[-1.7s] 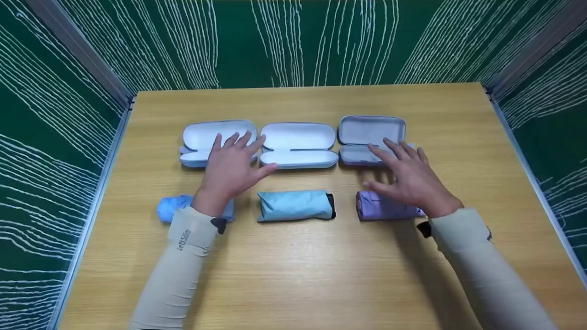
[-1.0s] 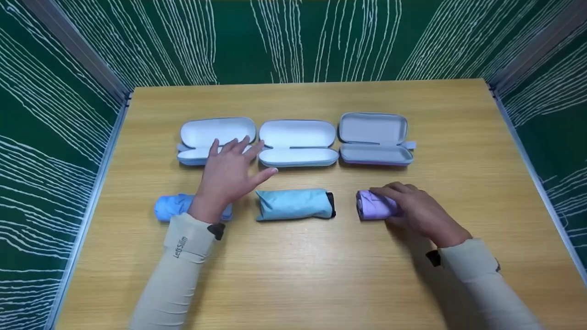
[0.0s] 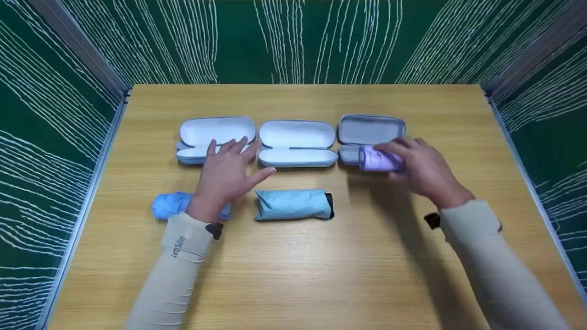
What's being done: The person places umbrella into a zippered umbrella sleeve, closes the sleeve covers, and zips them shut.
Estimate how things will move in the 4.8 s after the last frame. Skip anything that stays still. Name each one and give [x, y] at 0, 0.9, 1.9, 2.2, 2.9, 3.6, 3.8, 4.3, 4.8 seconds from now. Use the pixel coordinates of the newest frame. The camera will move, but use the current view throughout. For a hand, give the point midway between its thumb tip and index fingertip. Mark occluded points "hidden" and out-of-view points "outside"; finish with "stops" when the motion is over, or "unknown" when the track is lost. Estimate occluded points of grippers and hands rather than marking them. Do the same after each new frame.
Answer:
purple folded umbrella: [393, 159] [373, 157] [373, 162] [373, 162] hidden hidden hidden hidden hidden
purple zippered umbrella case: [373, 142] [375, 145] [374, 147] [373, 151] [374, 159] [374, 154] [373, 155] [374, 151] [365, 152]
right hand: [392, 162] [371, 159] [377, 125] [377, 137] [378, 167] [378, 159] stops

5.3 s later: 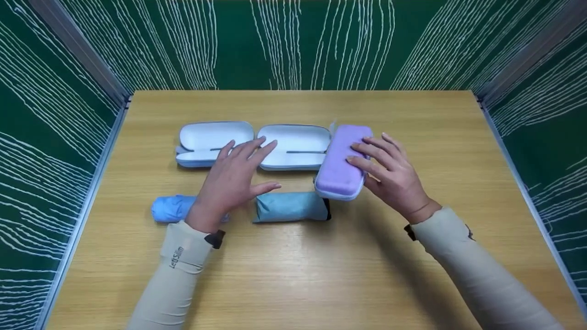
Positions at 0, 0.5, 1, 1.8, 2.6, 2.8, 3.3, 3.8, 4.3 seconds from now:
purple zippered umbrella case: [345, 162] [334, 166] [325, 172] [313, 163] [310, 153] [312, 153] [308, 151] [306, 150] [311, 154]
left hand: [290, 163] [310, 168] [320, 162] [306, 158] [306, 154] [308, 154] [304, 153] stops
right hand: [361, 164] [355, 166] [346, 169] [366, 154] [348, 172] [348, 168] [350, 163] [355, 167] [367, 165]

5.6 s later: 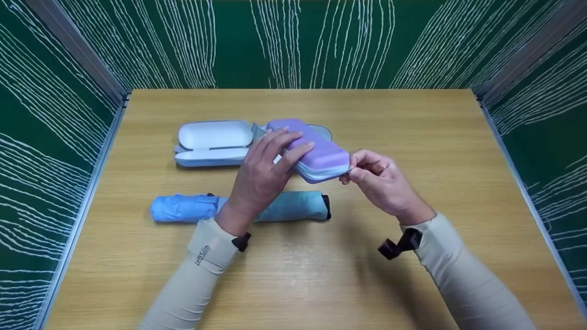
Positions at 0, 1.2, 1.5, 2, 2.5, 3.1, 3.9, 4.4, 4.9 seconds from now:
purple zippered umbrella case: [308, 150] [307, 145] [308, 145] [315, 152] [319, 156] [319, 146] [318, 146] stops
left hand: [319, 151] [326, 158] [324, 160] [323, 168] [321, 170] [327, 151] [331, 147] [327, 150] [319, 150]
right hand: [361, 169] [349, 169] [348, 168] [354, 160] [361, 156] [355, 155] [349, 155] [355, 157] [366, 158]

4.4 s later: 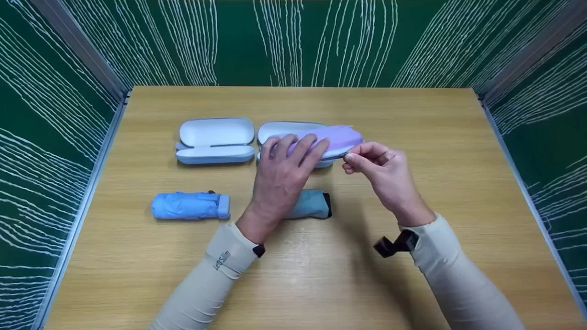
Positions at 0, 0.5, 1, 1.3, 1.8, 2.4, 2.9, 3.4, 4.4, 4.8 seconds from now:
purple zippered umbrella case: [319, 145] [316, 143] [311, 146] [302, 152] [304, 152] [307, 157] [318, 157] [320, 159] stops
left hand: [330, 147] [321, 148] [314, 144] [333, 151] [334, 156] [328, 160] [332, 162] [337, 165] [337, 167] [332, 167]
right hand: [358, 154] [369, 156] [365, 168] [356, 169] [357, 170] [363, 172] [359, 180] [359, 174] [361, 174] [365, 171]

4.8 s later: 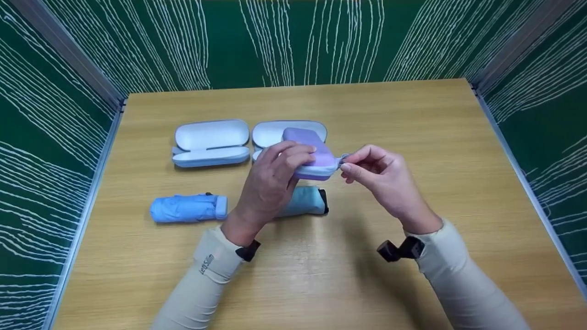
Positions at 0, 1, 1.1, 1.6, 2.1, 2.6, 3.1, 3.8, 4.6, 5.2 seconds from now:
purple zippered umbrella case: [309, 154] [322, 157] [329, 153] [381, 146] [395, 146] stops
teal folded umbrella: [291, 203] [291, 203] [291, 203] [291, 203] [291, 203] [291, 203] [291, 203] [289, 204] [302, 151] [291, 148]
left hand: [321, 162] [323, 162] [320, 161] [314, 159] [315, 165] [308, 162] [290, 159] [278, 163] [261, 158] [257, 161]
right hand: [355, 164] [346, 168] [351, 166] [398, 156] [407, 166] [390, 165] [316, 191] [294, 207] [310, 157] [293, 150]

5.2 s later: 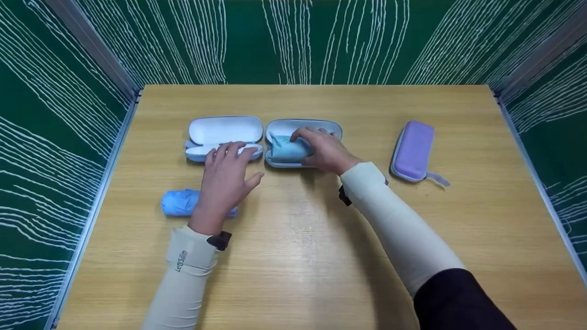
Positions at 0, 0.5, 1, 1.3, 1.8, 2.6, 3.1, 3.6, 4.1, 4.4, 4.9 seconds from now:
teal zippered umbrella case: [304, 144] [304, 147] [303, 142] [303, 142] [303, 145] [303, 155] [304, 154] [311, 151] [316, 158] [322, 169] [316, 167]
left hand: [271, 160] [272, 162] [273, 163] [271, 163] [274, 162] [307, 157] [305, 150] [310, 149] [308, 154] [312, 162] [325, 162]
right hand: [307, 151] [309, 160] [310, 150] [318, 126] [318, 136] [330, 158] [333, 157] [341, 159] [367, 158] [358, 176] [343, 184]

